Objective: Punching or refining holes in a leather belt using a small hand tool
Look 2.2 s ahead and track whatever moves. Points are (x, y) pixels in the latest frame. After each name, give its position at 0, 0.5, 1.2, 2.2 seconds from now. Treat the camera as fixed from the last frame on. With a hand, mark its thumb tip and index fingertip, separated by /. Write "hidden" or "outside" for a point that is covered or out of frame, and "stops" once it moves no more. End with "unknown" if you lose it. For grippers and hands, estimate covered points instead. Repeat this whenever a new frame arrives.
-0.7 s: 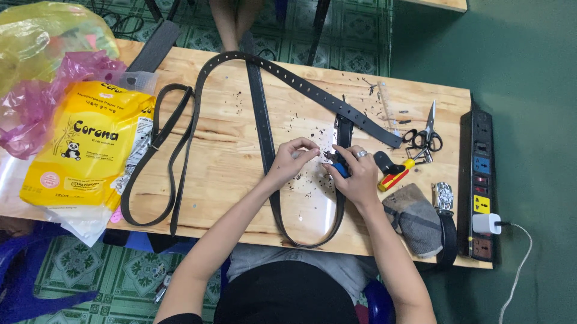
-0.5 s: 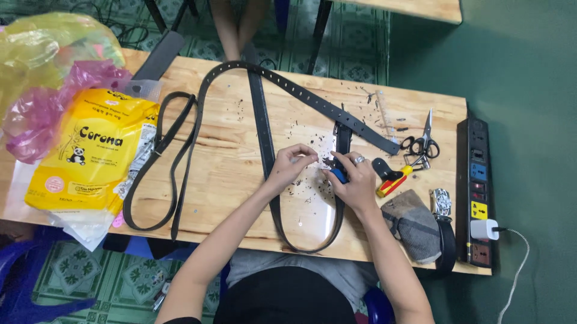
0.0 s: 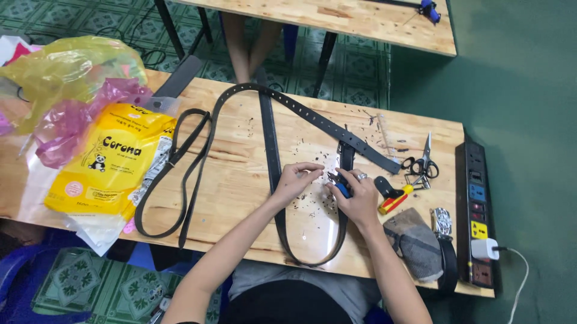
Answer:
left hand: (323, 172)/(324, 167) (315, 160)/(319, 168) (309, 177)/(318, 154) (326, 178)/(324, 170)

